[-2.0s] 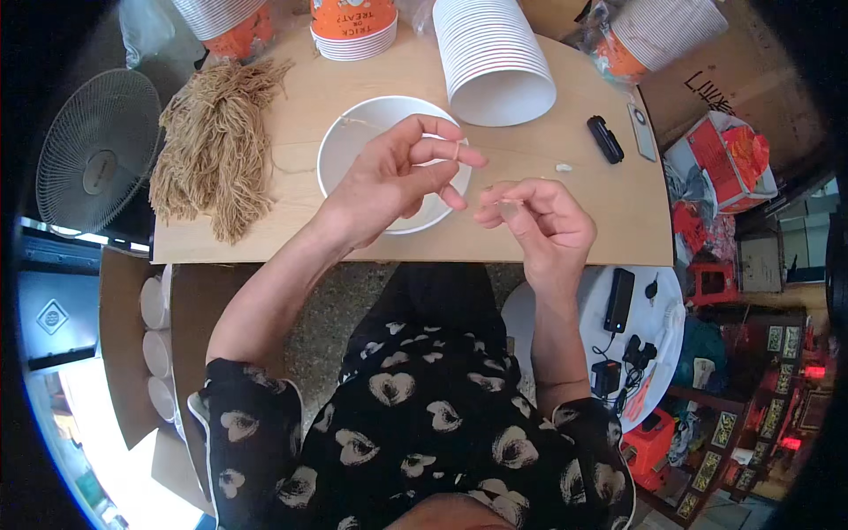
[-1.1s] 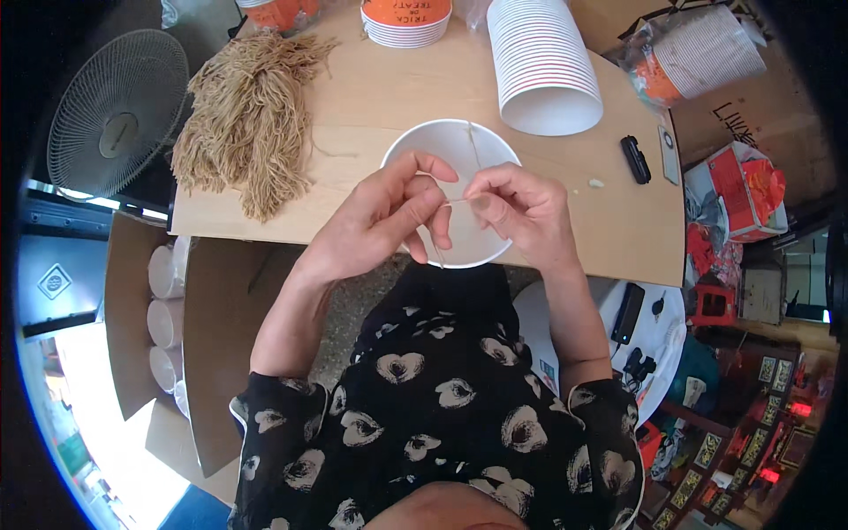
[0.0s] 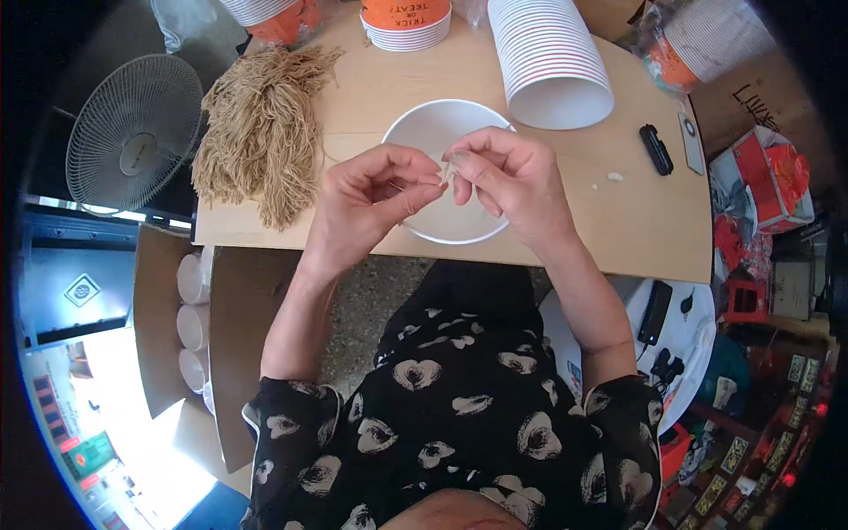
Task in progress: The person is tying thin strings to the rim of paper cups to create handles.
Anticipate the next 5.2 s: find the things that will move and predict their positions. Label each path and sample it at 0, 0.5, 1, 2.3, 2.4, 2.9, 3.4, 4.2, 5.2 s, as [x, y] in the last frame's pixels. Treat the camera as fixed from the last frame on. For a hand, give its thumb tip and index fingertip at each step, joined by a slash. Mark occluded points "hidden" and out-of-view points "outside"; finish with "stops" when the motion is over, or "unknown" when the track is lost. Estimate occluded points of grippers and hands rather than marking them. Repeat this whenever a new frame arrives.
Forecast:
left hand: [434, 195]/[437, 176] [430, 193]/[432, 178] [427, 188]/[425, 181] [428, 188]/[432, 180] [432, 186]/[434, 179] [433, 178]/[429, 158] [434, 175]/[430, 159] [435, 183]/[430, 156] [434, 183]/[424, 156]
right hand: [460, 156]/[448, 154] [446, 169]/[440, 177] [463, 153]/[449, 146] [453, 198]/[458, 191] [454, 197]/[460, 190] [458, 188]/[458, 184] [452, 193]/[451, 190] [458, 188]/[458, 180] [462, 166]/[456, 163]

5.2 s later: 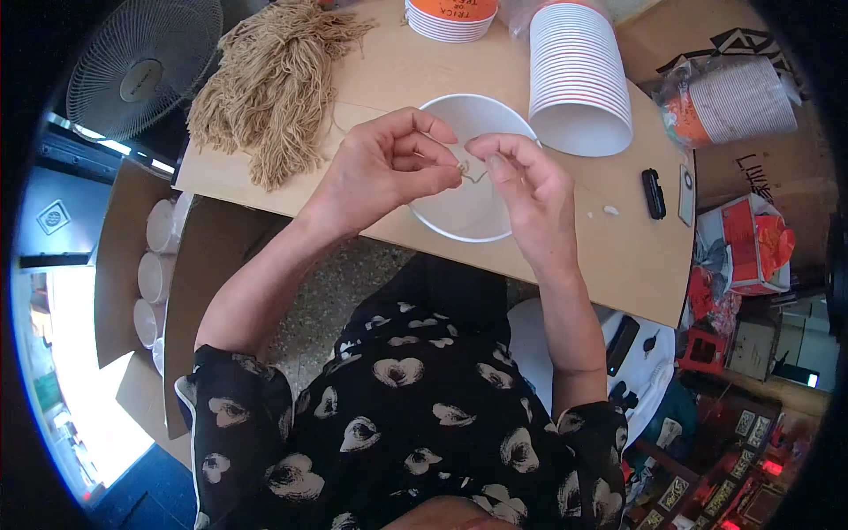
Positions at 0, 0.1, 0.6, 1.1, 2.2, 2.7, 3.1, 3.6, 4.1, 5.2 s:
left hand: [453, 174]/[448, 145] [448, 175]/[447, 143] [450, 174]/[452, 152] [449, 177]/[449, 166] [451, 186]/[449, 178] [450, 179]/[451, 174] [451, 173]/[452, 170] [447, 165]/[451, 155] [455, 183]/[453, 159] [453, 174]/[458, 161]
right hand: [484, 165]/[479, 160] [482, 165]/[473, 157] [471, 173]/[467, 167] [475, 174]/[470, 165] [466, 182]/[468, 175] [483, 166]/[476, 167] [473, 174]/[466, 164] [476, 170]/[472, 160] [521, 149]/[507, 145] [506, 182]/[503, 175]

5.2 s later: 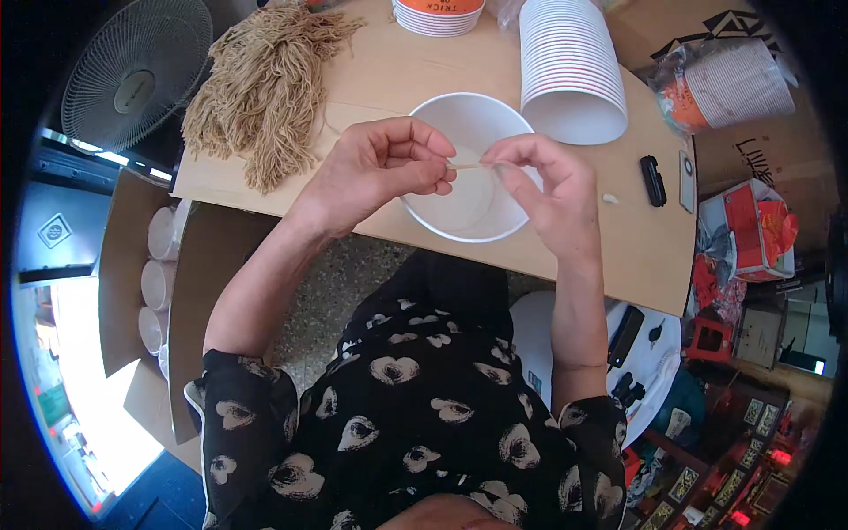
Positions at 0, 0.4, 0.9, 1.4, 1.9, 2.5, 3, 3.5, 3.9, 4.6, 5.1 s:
white paper cup: [466, 167] [466, 167] [466, 167] [466, 167] [466, 167] [481, 183] [491, 186] [504, 206] [502, 192] [507, 189] [512, 168]
thin tan string: [465, 166] [476, 182] [475, 172] [470, 178] [456, 191] [478, 172] [499, 178] [507, 176] [508, 153] [515, 162] [524, 146]
left hand: [442, 167]/[447, 154] [446, 168]/[456, 153] [449, 175]/[461, 168] [447, 165]/[451, 171] [448, 166]/[449, 173] [452, 173]/[459, 175] [508, 134]/[517, 162] [501, 171]/[495, 182] [488, 147]/[487, 157] [485, 133]/[486, 130] [505, 118]/[503, 119]
right hand: [498, 173]/[494, 166] [518, 153]/[502, 138] [498, 174]/[493, 167] [504, 157]/[485, 167] [492, 176]/[488, 178] [523, 164]/[511, 166] [541, 163]/[530, 161] [525, 143]/[514, 172] [614, 162]/[614, 160] [607, 197]/[608, 195] [623, 207]/[624, 202]

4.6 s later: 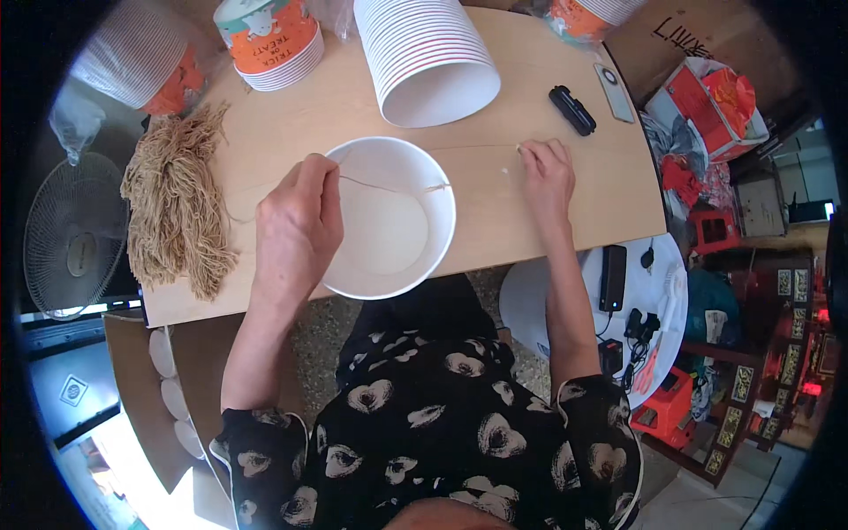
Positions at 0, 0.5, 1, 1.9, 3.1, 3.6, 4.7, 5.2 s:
white paper cup: [379, 217] [375, 193] [375, 192] [363, 199] [390, 207] [386, 210] [374, 214] [376, 216]
thin tan string: [375, 187] [377, 165] [387, 183] [360, 176] [381, 178] [368, 177] [365, 181] [362, 185]
small whitish lump: [519, 147] [537, 150] stops
left hand: [332, 177]/[330, 174] [344, 150]/[345, 151] [359, 170]/[365, 173] [329, 161]/[361, 169] [372, 190]/[364, 167] [358, 198]/[359, 183] [348, 182]/[354, 176] [348, 191]/[355, 178]
right hand: [522, 152]/[524, 150] [546, 154]/[546, 147] [417, 139]/[409, 134] [383, 167]/[386, 173] [381, 157]/[372, 160] [367, 163]/[360, 176] [372, 195]/[378, 184] [377, 195]/[378, 187]

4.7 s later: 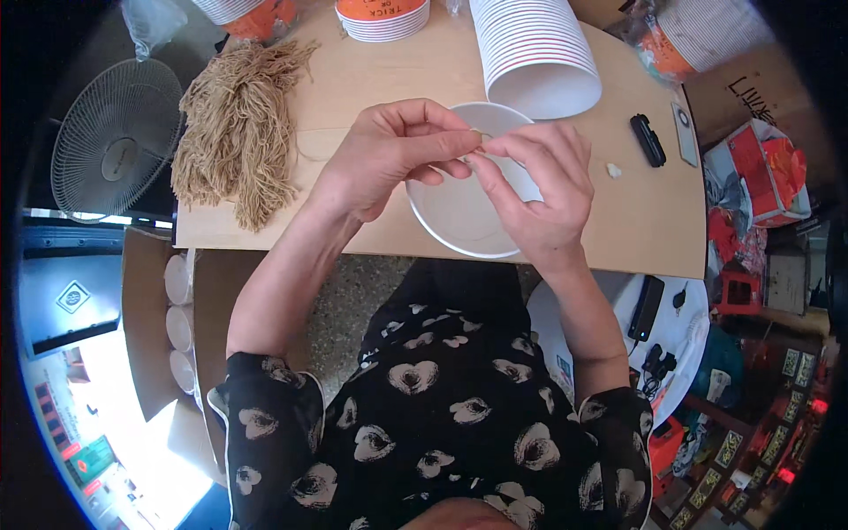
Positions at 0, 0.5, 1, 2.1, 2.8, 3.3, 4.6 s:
thin tan string: [481, 144] [474, 148] [476, 150] [479, 148] [485, 145] [486, 151] [474, 165]
left hand: [465, 141]/[467, 138] [460, 150]/[466, 141] [467, 155]/[469, 142] [469, 140]/[472, 138] [480, 161]/[479, 146] [468, 160]/[472, 151] [466, 172]/[469, 158]
right hand: [482, 160]/[496, 151] [485, 162]/[493, 153] [488, 161]/[493, 152] [491, 154]/[490, 147] [498, 147]/[494, 141] [505, 147]/[498, 132] [485, 168]/[485, 158]

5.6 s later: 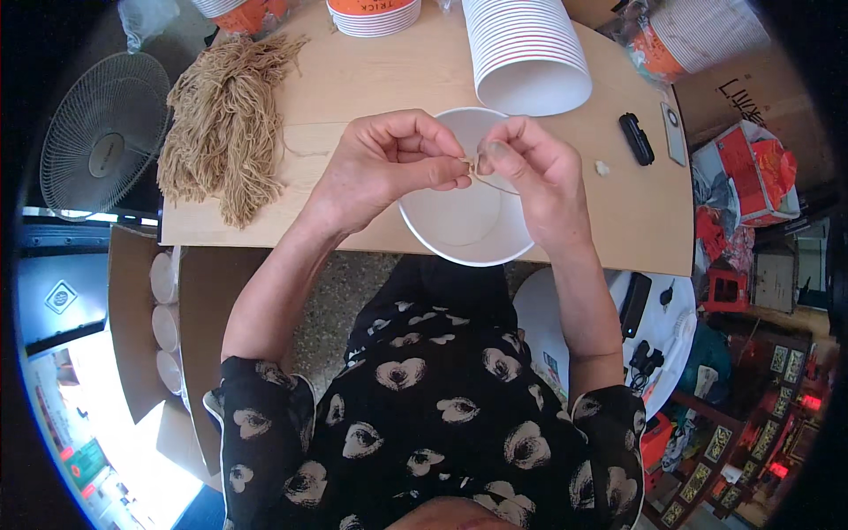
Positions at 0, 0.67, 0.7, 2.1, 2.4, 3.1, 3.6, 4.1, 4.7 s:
white paper cup: [472, 187] [474, 187] [474, 187] [475, 189] [478, 188] [479, 189] [478, 183] [480, 184] [502, 164]
thin tan string: [474, 168] [476, 165] [477, 165] [480, 161] [481, 156] [491, 156] [507, 151] [495, 140] [530, 141]
left hand: [456, 169]/[456, 156] [461, 170]/[461, 156] [460, 170]/[461, 156] [463, 171]/[462, 160] [466, 168]/[468, 155] [478, 173]/[477, 167] [489, 156]/[494, 144] [428, 159]/[431, 151] [418, 180]/[422, 168]
right hand: [493, 152]/[484, 147] [494, 148]/[487, 149] [498, 144]/[490, 145] [496, 148]/[488, 145] [498, 148]/[490, 146] [518, 141]/[509, 138] [515, 155]/[513, 144] [553, 137]/[552, 134] [634, 128]/[628, 131]

